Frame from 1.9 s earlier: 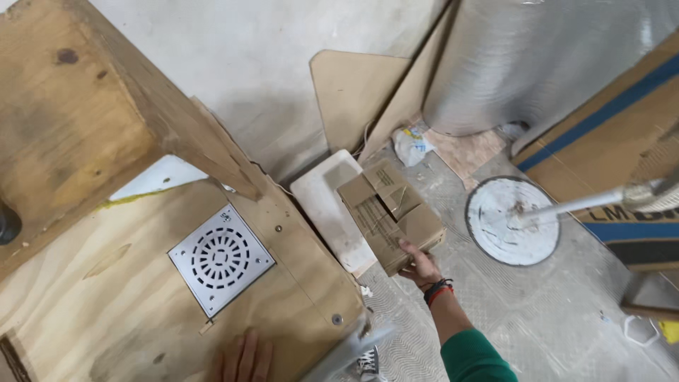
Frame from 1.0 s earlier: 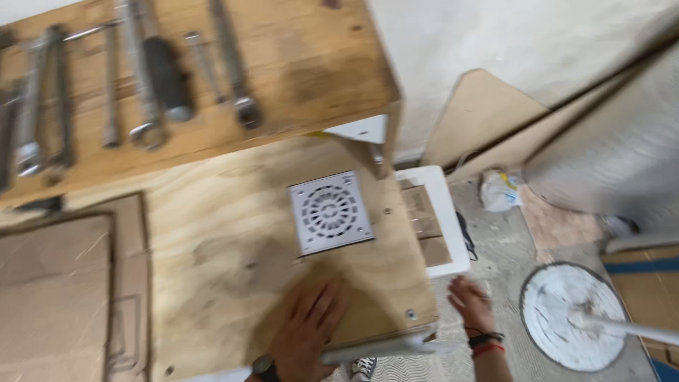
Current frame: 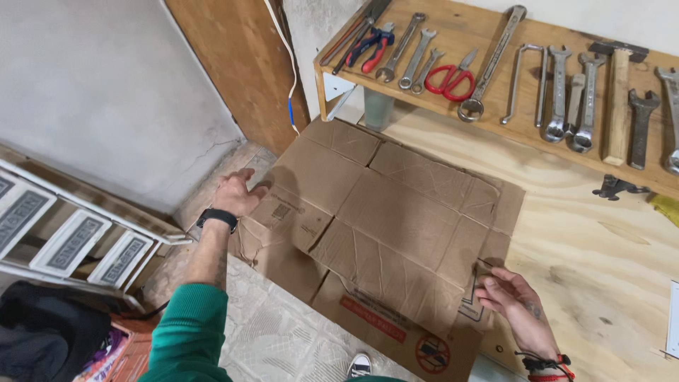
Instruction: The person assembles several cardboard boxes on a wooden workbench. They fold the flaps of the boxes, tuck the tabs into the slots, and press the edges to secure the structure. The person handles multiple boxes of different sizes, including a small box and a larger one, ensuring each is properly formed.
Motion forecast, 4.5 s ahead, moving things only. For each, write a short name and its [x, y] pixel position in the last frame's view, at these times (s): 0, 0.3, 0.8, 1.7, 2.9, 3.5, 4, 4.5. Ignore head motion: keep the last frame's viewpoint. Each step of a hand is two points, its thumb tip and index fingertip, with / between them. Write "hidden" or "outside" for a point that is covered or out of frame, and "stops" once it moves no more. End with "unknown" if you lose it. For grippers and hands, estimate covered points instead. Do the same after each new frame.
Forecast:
medium plain cardboard box: [366, 218] [375, 222] [371, 235] [645, 309] outside outside outside outside
left hand: [270, 187]/[261, 175] [284, 171]/[279, 170] [276, 160]/[263, 175] [443, 227]/[435, 239] outside [626, 336]/[662, 343] outside outside
right hand: [492, 282]/[492, 270] [467, 260]/[478, 256] [465, 290]/[473, 281] outside outside outside outside outside

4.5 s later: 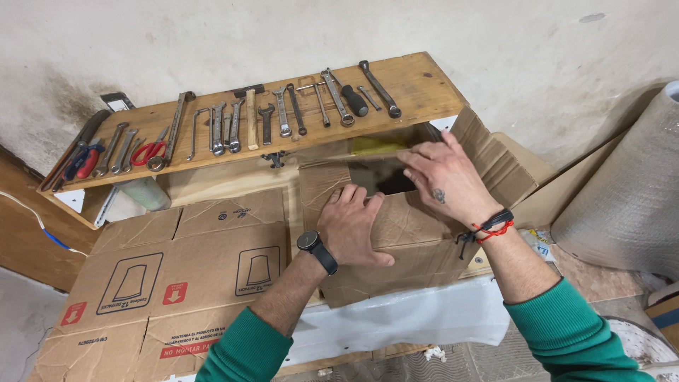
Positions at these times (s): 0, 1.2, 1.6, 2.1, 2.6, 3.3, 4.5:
medium plain cardboard box: [398, 218] [390, 219] [380, 225] [384, 223] [382, 227] [377, 228] [375, 227]
left hand: [390, 263]/[379, 201] [425, 251]/[413, 189] [429, 222]/[411, 204] [438, 218]/[443, 208] [436, 221]/[450, 199] [439, 261]/[407, 202] [293, 269]/[286, 243]
right hand: [403, 175]/[402, 157] [516, 156]/[490, 161] [467, 158]/[449, 173] [484, 135]/[482, 174] [451, 144]/[474, 173] [413, 164]/[395, 159] [478, 209]/[467, 205]

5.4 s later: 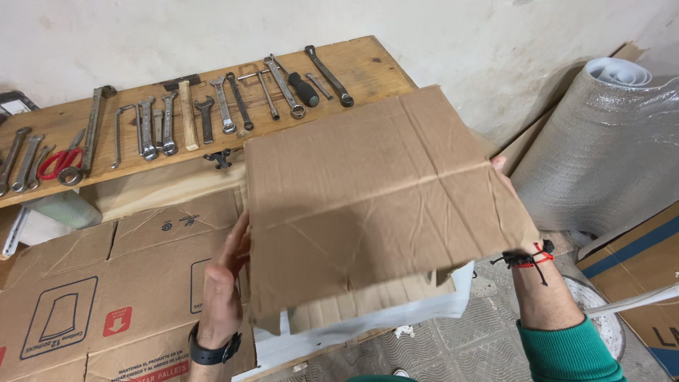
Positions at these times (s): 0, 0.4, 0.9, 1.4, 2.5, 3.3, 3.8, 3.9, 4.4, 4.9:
medium plain cardboard box: [377, 207] [343, 235] [338, 228] [343, 231] [361, 227] [360, 228] [354, 225] [354, 225] [341, 235] [341, 233]
left hand: [208, 272]/[244, 216] [245, 215]/[256, 217] [265, 256]/[240, 227] [261, 285]/[263, 245] [368, 291]/[339, 240] [373, 277]/[347, 225] [395, 265]/[366, 220] [399, 262]/[373, 219] [399, 250]/[378, 227] [387, 245]/[386, 229]
right hand: [478, 153]/[497, 212] [429, 159]/[415, 201] [409, 190]/[404, 176] [427, 238]/[413, 204] [383, 237]/[379, 186] [371, 202]/[374, 191] [376, 207]/[383, 218] [389, 202]/[392, 213] [406, 202]/[403, 208] [408, 184]/[412, 214]

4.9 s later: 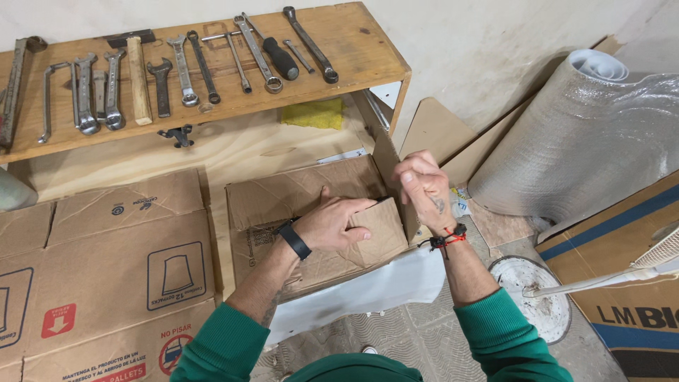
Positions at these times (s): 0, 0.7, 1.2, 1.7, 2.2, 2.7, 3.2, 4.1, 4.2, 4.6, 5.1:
left hand: [372, 236]/[371, 219] [361, 230]/[376, 201] [362, 226]/[377, 199] [366, 241]/[383, 206] [357, 229]/[374, 208] [359, 230]/[366, 211] [369, 242]/[379, 230] [377, 259]/[389, 239] [376, 259]/[389, 239] [375, 257]/[384, 246] [373, 259]/[375, 247]
right hand: [400, 174]/[402, 205] [406, 216]/[401, 213] [401, 188]/[417, 208] [386, 180]/[411, 208] [423, 214]/[399, 211] [419, 237]/[401, 213] [393, 199]/[410, 211] [369, 199]/[404, 206] [368, 197]/[403, 205] [361, 193]/[396, 202] [348, 201]/[374, 214]

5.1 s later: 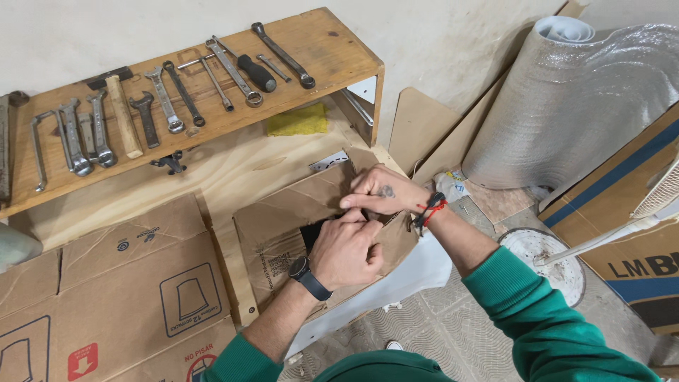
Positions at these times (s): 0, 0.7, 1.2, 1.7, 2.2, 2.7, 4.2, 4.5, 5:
medium plain cardboard box: [324, 233] [327, 240] [328, 246] [358, 235] [358, 268] [504, 185] [428, 197] stops
large cardboard box with red and blue print: [106, 313] [106, 313] [106, 313] [106, 313] [106, 313] [106, 313] [106, 313] [106, 313] outside
left hand: [375, 249]/[375, 237] [379, 278]/[371, 228] [253, 294]/[227, 261] [243, 289]/[259, 247] [187, 266]/[230, 231] [336, 165]/[355, 147] [418, 249]/[403, 215] [277, 310]/[260, 282] outside
right hand: [341, 197]/[369, 206] [378, 216]/[387, 179] [417, 201]/[389, 208] [465, 221]/[423, 229] [464, 321]/[478, 231] [584, 239]/[604, 226] [441, 163]/[437, 181] [351, 228]/[346, 231] [226, 293]/[243, 274]

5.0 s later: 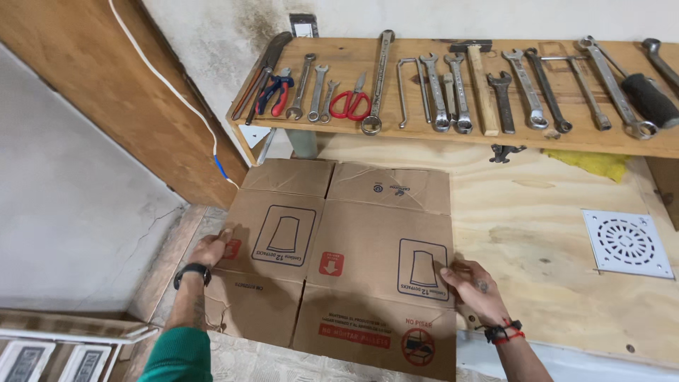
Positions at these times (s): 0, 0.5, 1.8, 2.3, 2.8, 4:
large cardboard box with red and blue print: [334, 260] [331, 269] outside hidden hidden outside
left hand: [232, 227]/[220, 237] [216, 246]/[214, 260] [422, 185]/[418, 156] outside/[617, 159] [673, 283]/[593, 226] [616, 231]/[600, 195]
right hand: [443, 270]/[455, 261] [449, 271]/[454, 277] [652, 367]/outside outside outside outside

